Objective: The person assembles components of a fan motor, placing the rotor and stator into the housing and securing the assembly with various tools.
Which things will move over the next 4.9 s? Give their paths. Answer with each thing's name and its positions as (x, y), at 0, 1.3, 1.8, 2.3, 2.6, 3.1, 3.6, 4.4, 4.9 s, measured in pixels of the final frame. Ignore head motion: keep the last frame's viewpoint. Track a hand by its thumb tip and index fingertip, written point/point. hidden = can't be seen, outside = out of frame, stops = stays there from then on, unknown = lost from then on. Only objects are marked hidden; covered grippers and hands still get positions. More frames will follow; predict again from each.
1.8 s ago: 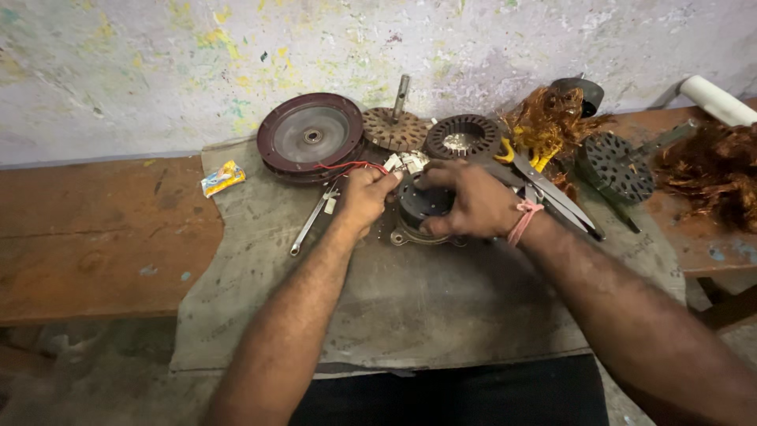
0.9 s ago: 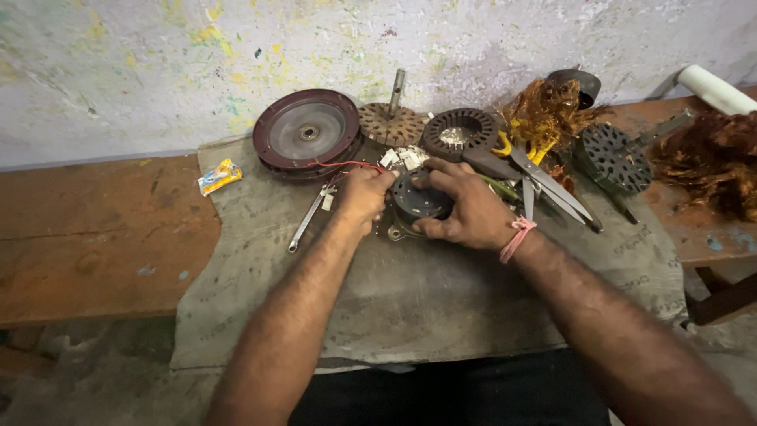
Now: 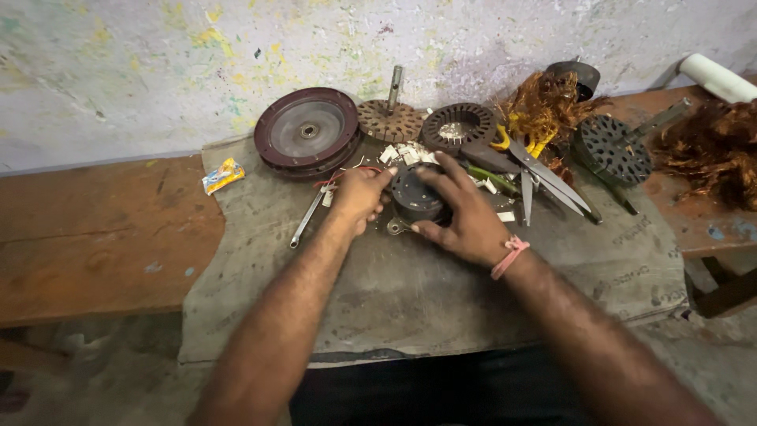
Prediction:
motor housing with copper-wound stator: (418, 199) (438, 199) (441, 201) (440, 200) (434, 175) (425, 147) (413, 160) stops
left hand: (395, 168)/(390, 187) (435, 240)/(461, 165) (438, 237)/(452, 161) (439, 237)/(448, 162) (436, 202)/(425, 121) (398, 142)/(430, 116) (381, 138)/(418, 135) (368, 137)/(395, 129) (367, 137)/(394, 134)
right hand: (417, 230)/(420, 172) (468, 227)/(468, 216) (467, 233)/(473, 220) (471, 235)/(475, 221) (468, 221)/(485, 189) (405, 199)/(459, 101) (403, 206)/(449, 123) (455, 149)/(477, 113) (446, 155)/(435, 150)

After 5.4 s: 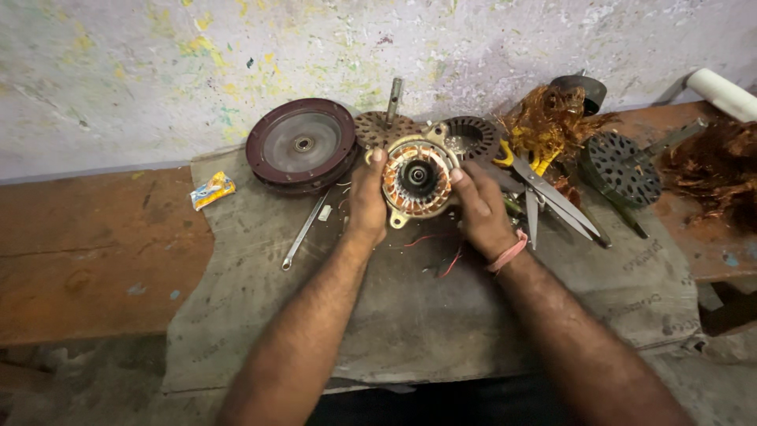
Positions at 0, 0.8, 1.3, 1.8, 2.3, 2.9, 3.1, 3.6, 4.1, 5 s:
motor housing with copper-wound stator: (418, 179) (420, 180) (426, 177) (397, 160) (407, 168) (408, 171) (412, 172) (414, 169) (427, 198) (418, 199)
rotor with shaft and black end cover: (577, 93) (577, 93) (577, 93) (577, 93) (577, 93) (577, 93) (577, 93) (577, 93) (561, 92) (502, 82)
small tangle of golden copper wire: (548, 122) (548, 122) (548, 122) (548, 122) (537, 137) (532, 139) (532, 140) (545, 139) stops
left hand: (375, 153)/(402, 157) (381, 157)/(401, 160) (382, 160)/(412, 160) (348, 151)/(380, 142) (362, 152)/(389, 147) (365, 154)/(392, 153) (371, 151)/(392, 159) (375, 151)/(397, 158) (403, 161)/(403, 169) (387, 160)/(378, 162)
right hand: (455, 173)/(442, 179) (461, 167)/(442, 179) (470, 161)/(445, 178) (517, 100)/(552, 67) (466, 142)/(506, 113) (487, 131)/(502, 99) (495, 139)/(515, 127) (637, 57)/(637, 66) (572, 69)/(568, 79) (538, 62)/(521, 34)

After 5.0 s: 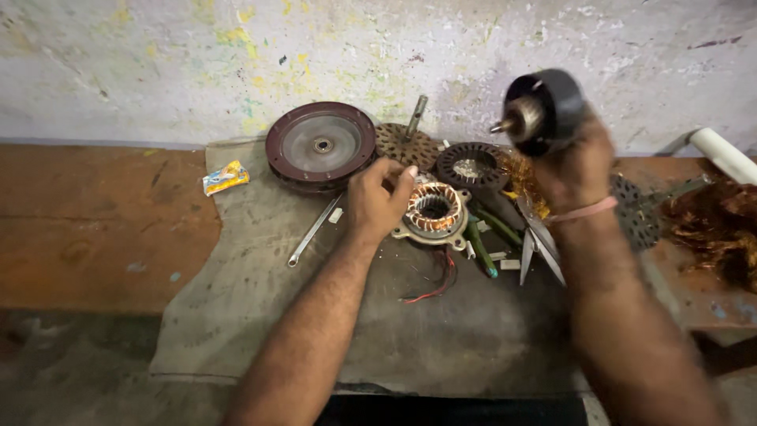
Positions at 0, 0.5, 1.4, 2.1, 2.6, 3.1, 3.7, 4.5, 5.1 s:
motor housing with copper-wound stator: (433, 213) (433, 213) (433, 213) (433, 213) (433, 213) (433, 213) (421, 205) (393, 211) (393, 211)
rotor with shaft and black end cover: (541, 112) (502, 134) (488, 125) (503, 141) (516, 138) (476, 145) (398, 114) (427, 149) (429, 147)
dark piece of sandpaper: (497, 204) (497, 204) (497, 204) (497, 204) (497, 204) (497, 204) (497, 204) (492, 196) (476, 138)
left hand: (412, 170)/(402, 171) (474, 173)/(466, 116) (457, 172)/(451, 136) (452, 247)/(449, 217) (447, 189)/(446, 196) (441, 174)/(447, 141) (361, 137)/(366, 115) (407, 171)/(413, 134) (411, 172)/(411, 134)
right hand: (571, 98)/(558, 71) (516, 135)/(509, 134) (476, 169)/(481, 112) (515, 147)/(506, 136) (523, 133)/(498, 124) (526, 143)/(495, 124) (409, 237)/(426, 204) (487, 202)/(491, 185) (484, 139)/(488, 122)

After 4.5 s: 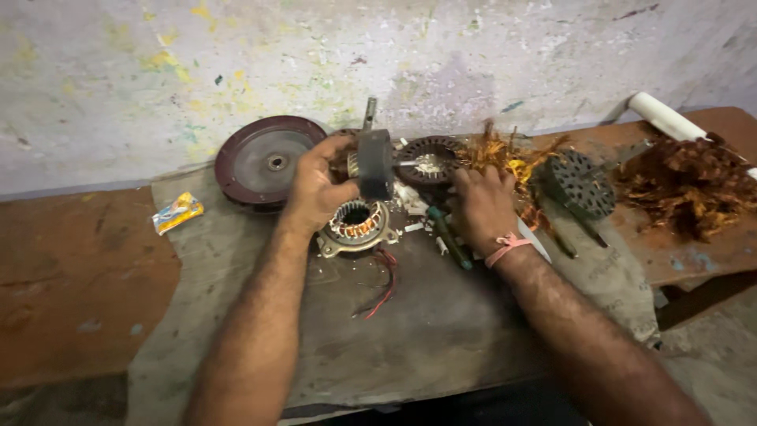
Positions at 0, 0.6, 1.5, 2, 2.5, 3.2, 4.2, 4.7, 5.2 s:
rotor with shaft and black end cover: (371, 164) (378, 164) (379, 169) (384, 167) (387, 164) (384, 161) (398, 170) (407, 197) (404, 220)
dark piece of sandpaper: (455, 193) (429, 138) (415, 153) (433, 154) (424, 169) (420, 169) (431, 173) (441, 201) (452, 230)
left hand: (364, 182)/(364, 143) (369, 182)/(362, 143) (367, 183)/(363, 147) (369, 187)/(367, 152) (369, 183)/(369, 143) (370, 183)/(363, 139) (379, 191)/(375, 145) (395, 208)/(399, 185) (395, 233)/(396, 202)
right hand: (451, 200)/(453, 182) (437, 138)/(438, 120) (422, 161)/(411, 146) (430, 161)/(432, 146) (423, 180)/(422, 173) (412, 183)/(412, 151) (428, 183)/(410, 172) (451, 203)/(452, 183) (451, 225)/(450, 203)

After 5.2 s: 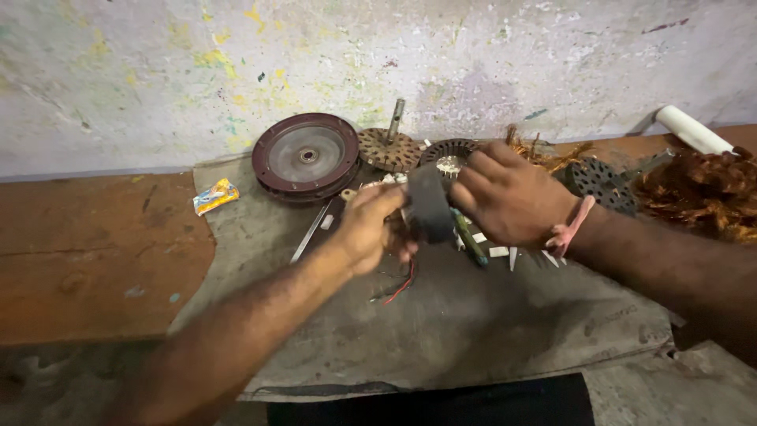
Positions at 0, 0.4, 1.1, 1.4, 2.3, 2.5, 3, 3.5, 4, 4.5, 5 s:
rotor with shaft and black end cover: (427, 205) (444, 224) (451, 221) (437, 223) (448, 238) (425, 228) (412, 226) (433, 234) (445, 238) (447, 235) (439, 236)
dark piece of sandpaper: (471, 217) (478, 240) (482, 245) (482, 248) (481, 255) (485, 242) (496, 208) (465, 232) (475, 241) stops
left hand: (417, 217)/(420, 188) (402, 235)/(424, 210) (415, 232)/(432, 221) (425, 232)/(428, 216) (412, 251)/(428, 231) (406, 218)/(420, 208) (391, 220)/(408, 216) (418, 240)/(424, 220) (431, 266)/(430, 226) (420, 260)/(434, 218) (428, 235)/(435, 220)
right hand: (471, 211)/(471, 190) (470, 235)/(471, 236) (476, 231)/(466, 229) (480, 225)/(473, 205) (471, 249)/(470, 248) (464, 236)/(453, 214) (494, 209)/(483, 198) (468, 247)/(454, 224) (476, 244)/(454, 236) (481, 250)/(474, 235) (476, 252)/(480, 233)

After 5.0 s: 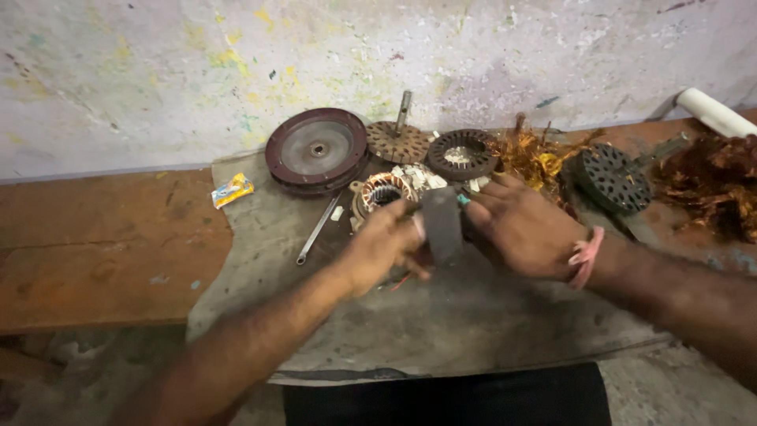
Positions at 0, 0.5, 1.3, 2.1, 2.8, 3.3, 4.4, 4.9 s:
rotor with shaft and black end cover: (439, 225) (438, 222) (453, 240) (453, 246) (433, 243) (444, 254) (398, 235) (407, 176)
dark piece of sandpaper: (472, 230) (471, 229) (487, 257) (492, 255) (478, 236) (491, 274) (532, 157) (543, 166)
left hand: (427, 224)/(436, 210) (409, 203)/(426, 220) (430, 266)/(436, 213) (428, 273)/(436, 231) (422, 254)/(427, 222) (411, 266)/(426, 246) (371, 227)/(398, 221) (407, 192)/(399, 159)
right hand: (475, 240)/(479, 221) (477, 231)/(481, 219) (488, 251)/(469, 236) (484, 255)/(477, 245) (483, 248)/(483, 230) (474, 267)/(485, 271) (528, 150)/(526, 138) (450, 149)/(442, 143)

